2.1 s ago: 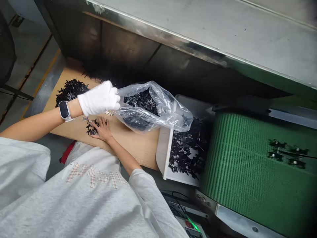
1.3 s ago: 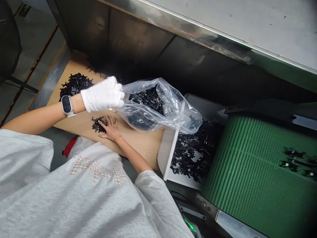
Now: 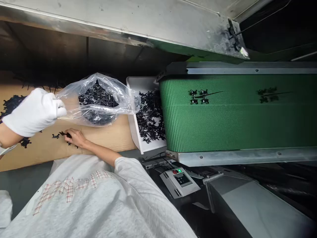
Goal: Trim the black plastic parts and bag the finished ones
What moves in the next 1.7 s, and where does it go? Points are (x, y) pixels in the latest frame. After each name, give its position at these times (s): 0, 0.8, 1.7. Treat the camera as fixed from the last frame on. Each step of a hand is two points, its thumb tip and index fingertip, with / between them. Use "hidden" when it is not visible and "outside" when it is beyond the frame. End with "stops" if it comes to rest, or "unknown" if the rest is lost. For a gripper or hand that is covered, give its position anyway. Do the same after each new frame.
handful of small black parts: (66, 136) (112, 103) hidden
few small black parts: hidden (59, 142) (71, 139)
left hand: (53, 107)/(57, 119) (59, 108)/(60, 116) (63, 108)/(63, 115)
right hand: (65, 136)/(65, 133) (104, 103)/(103, 102) (64, 142)/(67, 141)

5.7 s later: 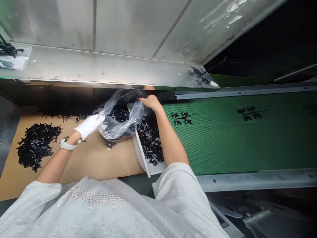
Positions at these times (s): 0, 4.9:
clear plastic bag of black parts: (120, 118) (110, 131)

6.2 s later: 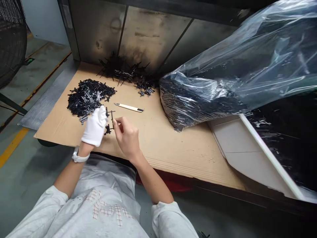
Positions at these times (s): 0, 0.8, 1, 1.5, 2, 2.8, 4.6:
black plastic sprue: (112, 122) (156, 126) stops
black plastic sprue: hidden hidden hidden (136, 70) (120, 69) (119, 116) (112, 126)
left hand: (101, 108)/(104, 109) (99, 104)/(91, 100) (93, 105)/(86, 97) (88, 108)/(84, 102) (88, 98)/(93, 100) (97, 102)/(98, 108) (110, 111)/(111, 121)
right hand: (114, 121)/(113, 126) (161, 109)/(165, 102) (139, 83)/(139, 81) (132, 68)/(130, 64) (122, 69)/(118, 71) (125, 116)/(119, 117) (117, 127)/(113, 128)

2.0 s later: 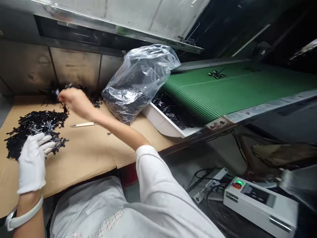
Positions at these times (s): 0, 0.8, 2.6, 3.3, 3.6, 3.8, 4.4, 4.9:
black plastic sprue: (62, 98) (76, 139) (73, 152) (107, 141) (103, 138) stops
black plastic sprue: hidden hidden hidden hidden hidden (71, 101) (69, 110) (64, 145)
left hand: (33, 136)/(43, 134) (49, 134)/(52, 139) (67, 137)/(71, 146) (48, 137)/(46, 140) (36, 142)/(33, 129) (37, 141)/(33, 132) (33, 134)/(32, 129) (56, 138)/(59, 135)
right hand: (64, 98)/(61, 99) (82, 136)/(77, 139) (78, 149)/(74, 154) (111, 138)/(106, 139) (100, 119)/(98, 117) (82, 105)/(79, 100) (78, 100)/(76, 99) (63, 150)/(61, 142)

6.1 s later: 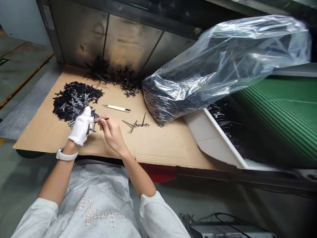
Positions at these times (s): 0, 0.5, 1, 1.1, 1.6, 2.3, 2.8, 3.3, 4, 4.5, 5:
black plastic sprue: (95, 123) (145, 128) hidden hidden hidden (140, 126) (140, 126) (140, 126) (140, 126) hidden hidden
black plastic sprue: hidden hidden (102, 82) (109, 78) (102, 112) (102, 119) (93, 123) (90, 128) (147, 130) (151, 129) (151, 129)
left hand: (91, 107)/(92, 119) (76, 100)/(76, 101) unknown
right hand: (101, 120)/(95, 124) (148, 124)/(148, 122) (107, 81)/(106, 79) (111, 76)/(108, 78) (103, 118)/(106, 115) (107, 119)/(105, 121) (99, 124)/(97, 128) (92, 124)/(91, 128) (147, 128)/(145, 130) (121, 89)/(119, 87) (108, 51)/(108, 52)

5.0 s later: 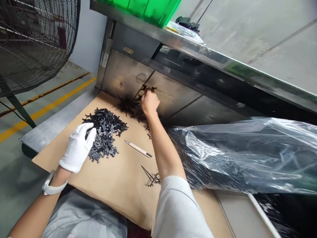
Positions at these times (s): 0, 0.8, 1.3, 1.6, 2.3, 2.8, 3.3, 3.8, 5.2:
black plastic sprue: (146, 91) (140, 157) (117, 158) (116, 162) (164, 183) stops
black plastic sprue: hidden hidden hidden hidden hidden (124, 105) (139, 131) (136, 160) (119, 163)
left hand: (95, 130)/(94, 126) (121, 139)/(117, 150) (113, 132)/(110, 132) (123, 144)/(120, 150) (111, 134)/(106, 130) (91, 129)/(89, 122) (113, 130)/(114, 126) (126, 148)/(125, 146) (117, 135)/(112, 140)
right hand: (145, 93)/(143, 93) (148, 161)/(142, 162) (122, 165)/(118, 167) (122, 170)/(118, 174) (174, 171)/(175, 162) (126, 104)/(126, 103) (148, 121)/(149, 128) (137, 174)/(136, 163) (126, 169)/(120, 172)

